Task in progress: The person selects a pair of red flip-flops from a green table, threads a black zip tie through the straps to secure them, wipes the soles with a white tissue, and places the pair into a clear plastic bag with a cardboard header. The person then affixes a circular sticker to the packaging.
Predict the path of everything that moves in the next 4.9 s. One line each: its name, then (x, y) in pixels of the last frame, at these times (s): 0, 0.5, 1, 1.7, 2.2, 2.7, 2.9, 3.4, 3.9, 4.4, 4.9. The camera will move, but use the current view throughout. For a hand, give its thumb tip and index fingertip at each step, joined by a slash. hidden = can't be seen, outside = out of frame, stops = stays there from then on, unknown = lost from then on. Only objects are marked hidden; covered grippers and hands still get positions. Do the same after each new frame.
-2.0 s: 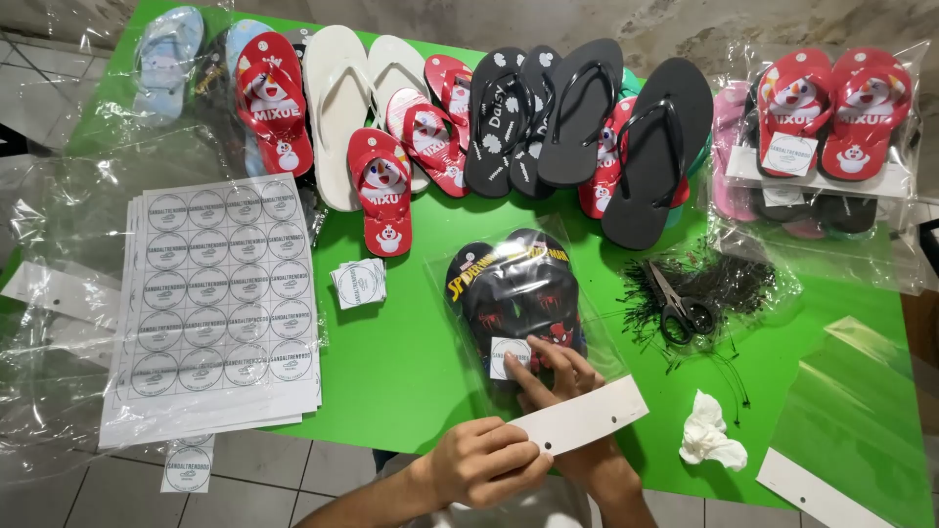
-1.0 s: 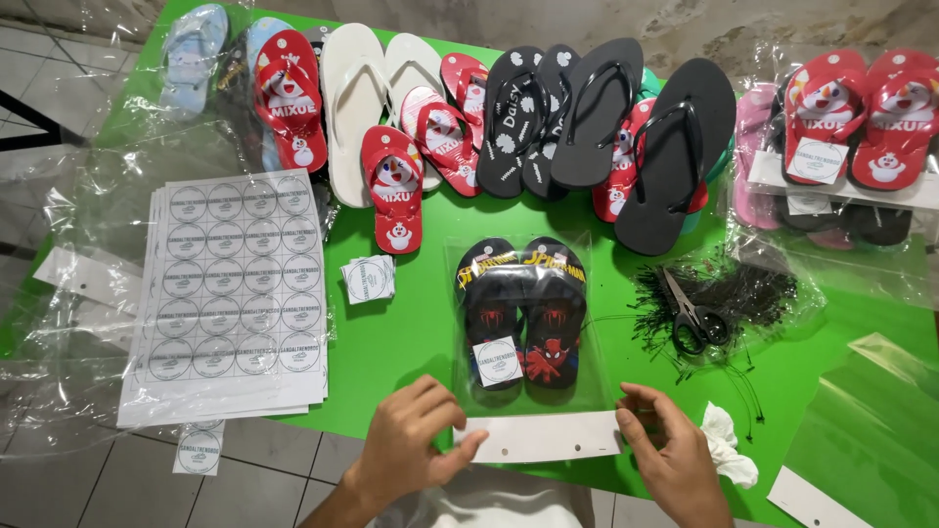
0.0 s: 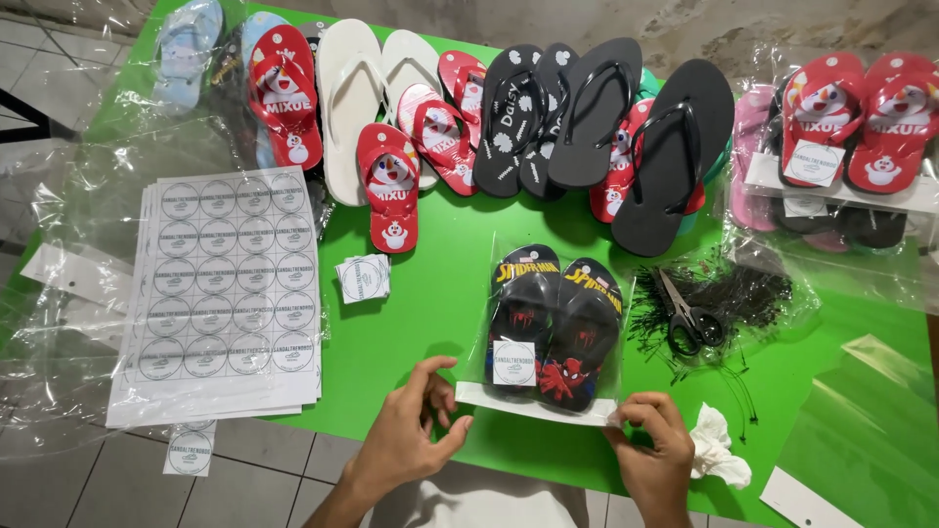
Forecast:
bagged black Spider-Man flip-flops: (552, 331) (560, 341) (573, 344) (713, 345) outside (901, 92) (896, 100) (878, 99) stops
crumpled white tissue: (714, 447) (714, 447) (714, 447) (714, 447) (714, 447) (714, 447) (714, 447) (714, 447) (714, 447) (689, 444) (704, 429)
left hand: (468, 422)/(456, 367) (493, 403)/(483, 408) (500, 423)/(471, 405) (545, 466)/(545, 434) (534, 462)/(541, 435) (533, 464)/(537, 437) (535, 465)/(540, 439) (536, 463)/(539, 438) (533, 463)/(539, 447) (531, 363)/(499, 285) (558, 393)/(538, 315)
right hand: (605, 421)/(613, 420) (617, 431)/(625, 448) (625, 441)/(676, 403) (749, 427)/(742, 414) outside (930, 126)/outside outside outside (729, 421)/(735, 379) (670, 467)/(681, 433) (690, 447)/(694, 414)

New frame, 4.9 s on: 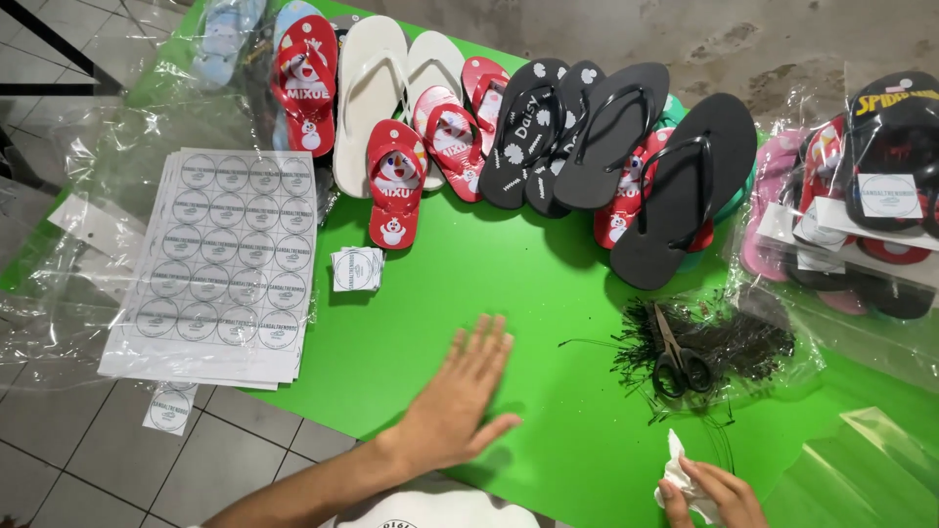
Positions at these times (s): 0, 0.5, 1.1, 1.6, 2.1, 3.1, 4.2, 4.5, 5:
small red Mixue flip-flop: (450, 144) (450, 144) (450, 144) (450, 144) (446, 141) (446, 259) (451, 382) (442, 365) (456, 383)
small red Mixue flip-flop: (486, 95) (486, 95) (486, 95) (486, 95) (477, 88) (478, 244) (515, 392) (521, 412) (516, 415)
crumpled white tissue: (681, 477) (665, 444) (713, 451) stops
left hand: (525, 415)/(513, 334) (557, 524)/(590, 442) (473, 443)/(490, 391) (459, 443)/(477, 394) (451, 439)/(468, 397) (453, 434)/(468, 406) (435, 389)/(414, 395) (426, 370)/(409, 366) (446, 398)/(459, 337)
right hand: (662, 493)/(674, 460) (651, 461)/(667, 435) (644, 410)/(667, 354) (461, 180)/(458, 154) (465, 114)/(466, 111) (453, 228)/(464, 202) (529, 407)/(549, 382) (544, 419)/(559, 391) (515, 414)/(542, 367)

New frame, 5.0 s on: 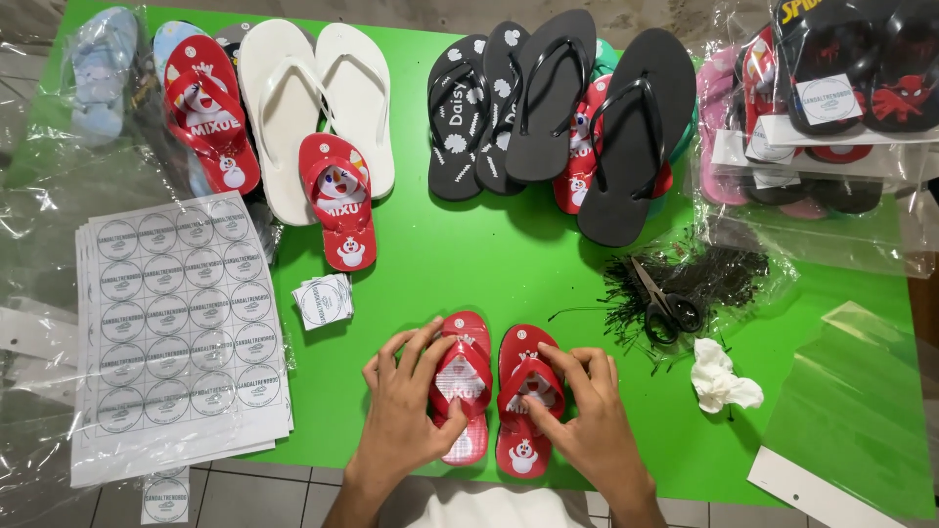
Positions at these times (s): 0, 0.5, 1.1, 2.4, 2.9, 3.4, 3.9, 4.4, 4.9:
black-handled scissors: (663, 302) (663, 302) (663, 302) (663, 302) (663, 302) (663, 302) (663, 302) (624, 328) (625, 319)
clear bag of black zip ties: (700, 282) (700, 282) (700, 282) (685, 294) (683, 292) (667, 301) (666, 303) (666, 295) (669, 288)
left hand: (456, 405)/(453, 341) (480, 399)/(464, 340) (473, 407)/(456, 348) (455, 413)/(449, 388) (457, 413)/(451, 390) (460, 413)/(457, 394) (572, 387)/(574, 363) (588, 356)/(580, 356) (571, 347)/(561, 349)
right hand: (527, 399)/(542, 346) (529, 396)/(540, 342) (600, 375)/(596, 350) (652, 367)/(648, 366) (634, 381)/(630, 384) (652, 366)/(644, 369) (598, 386)/(621, 373) (613, 362)/(621, 314) (614, 349)/(625, 301)

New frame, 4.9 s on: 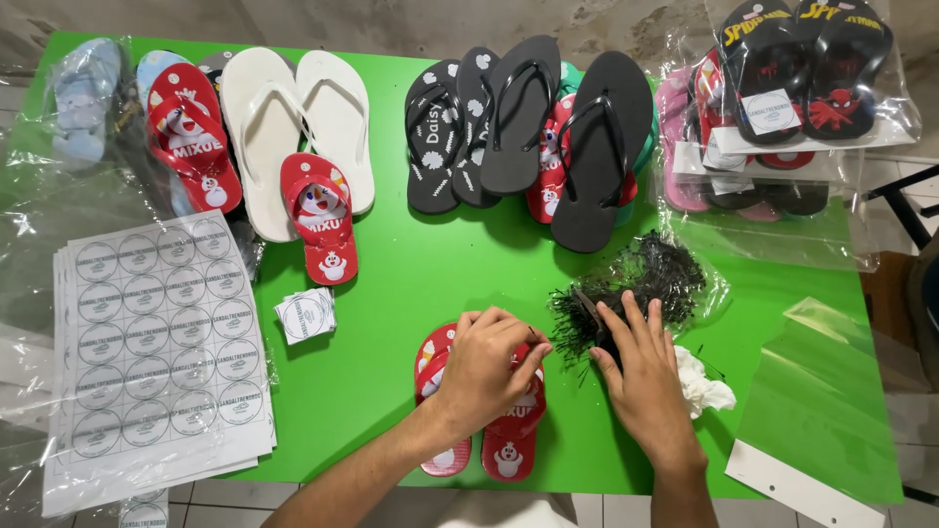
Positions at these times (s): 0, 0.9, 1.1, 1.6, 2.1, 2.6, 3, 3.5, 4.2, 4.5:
crumpled white tissue: (701, 386) (701, 386) (701, 386) (701, 386) (701, 386) (696, 372) (755, 371) (714, 333) stops
black-handled scissors: (599, 320) (625, 305) (637, 301) (637, 312) stops
clear bag of black zip ties: (640, 289) (670, 288) stops
left hand: (549, 348)/(540, 351) (544, 366)/(538, 349) (544, 367)/(532, 345) (510, 350)/(505, 340) (527, 364)/(519, 360) (528, 367)/(519, 364) (532, 372)/(523, 367) (540, 383)/(528, 380) (466, 419)/(462, 412) (453, 418)/(447, 414)
right hand: (592, 350)/(600, 304) (593, 356)/(614, 301) (608, 348)/(625, 298) (617, 348)/(615, 321) (624, 367)/(617, 343) (681, 386)/(701, 353) (737, 395)/(752, 371) (696, 354)/(717, 338) (702, 378)/(705, 352) (688, 376)/(686, 358)

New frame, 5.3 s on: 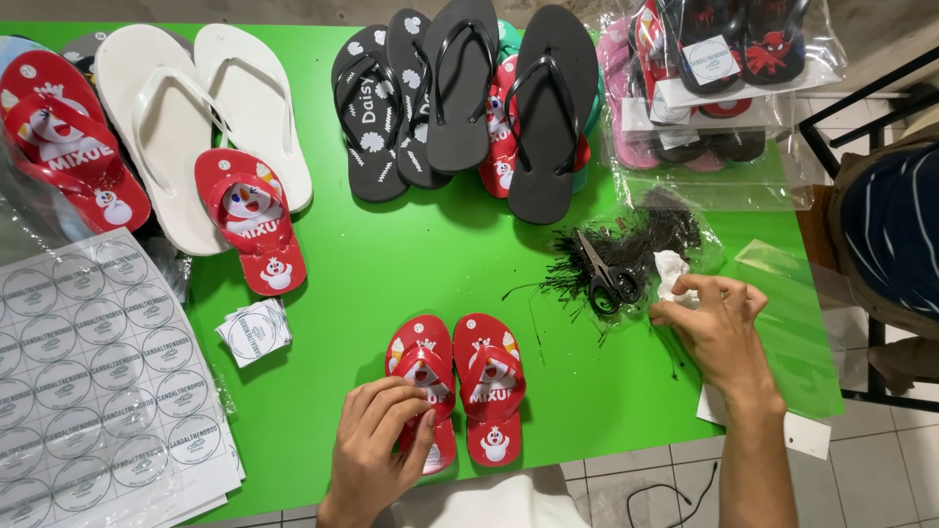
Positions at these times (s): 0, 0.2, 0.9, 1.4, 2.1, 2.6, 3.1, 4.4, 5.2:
single black zip tie: hidden hidden (748, 365) (497, 392) (474, 382) (466, 394) (465, 400) (459, 404) (458, 409)
left hand: (432, 413)/(425, 412) (431, 414)/(426, 412) (447, 413)/(440, 407) (440, 397)/(435, 396) (445, 387)/(441, 379) (439, 394)/(437, 389) (460, 420)/(451, 420) (452, 412)/(450, 410) (455, 416)/(444, 428)
right hand: (661, 333)/(658, 320) (662, 328)/(657, 312) (806, 311)/(808, 303) (513, 406)/(513, 389) (483, 382)/(482, 368) (484, 391)/(482, 386) (474, 421)/(474, 403) (471, 413)/(476, 406) (467, 414)/(471, 405)

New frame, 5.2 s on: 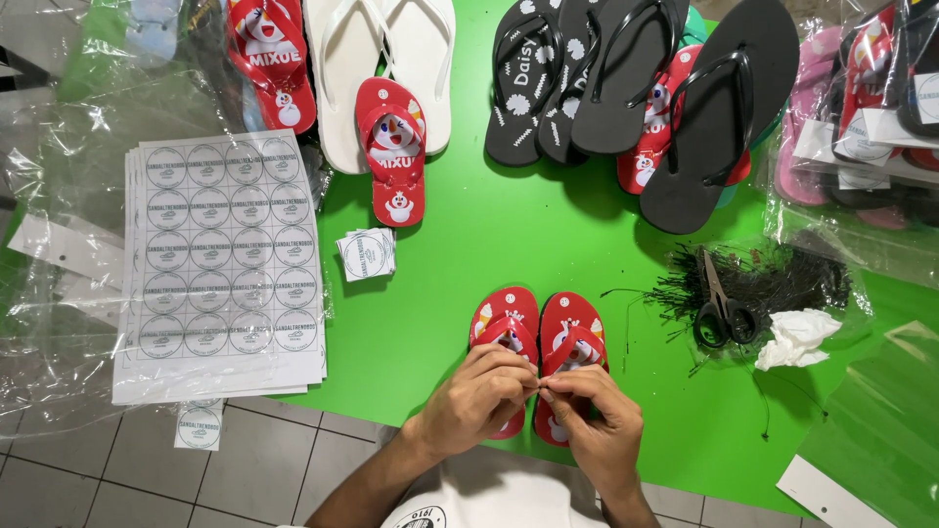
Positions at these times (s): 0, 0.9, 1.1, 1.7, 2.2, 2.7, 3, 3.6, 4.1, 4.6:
crumpled white tissue: (797, 337) (797, 337) (797, 337) (797, 337) (797, 337) (797, 337) (790, 343) (639, 368) (859, 375) (634, 339)
left hand: (533, 391)/(521, 399) (536, 394)/(505, 406) (534, 393)/(516, 394) (529, 391)/(513, 395) (532, 391)/(512, 398) (525, 408)/(503, 406) (518, 397)/(506, 401) (563, 437)/(564, 365) (565, 434)/(564, 362) (534, 440)/(557, 384)
right hand: (542, 394)/(549, 387) (544, 393)/(544, 387) (538, 397)/(540, 388) (546, 390)/(547, 386) (550, 400)/(555, 383) (790, 355)/(846, 318) (782, 352)/(795, 329) (647, 385)/(655, 367) (893, 406)/(899, 389) (643, 359)/(650, 327)

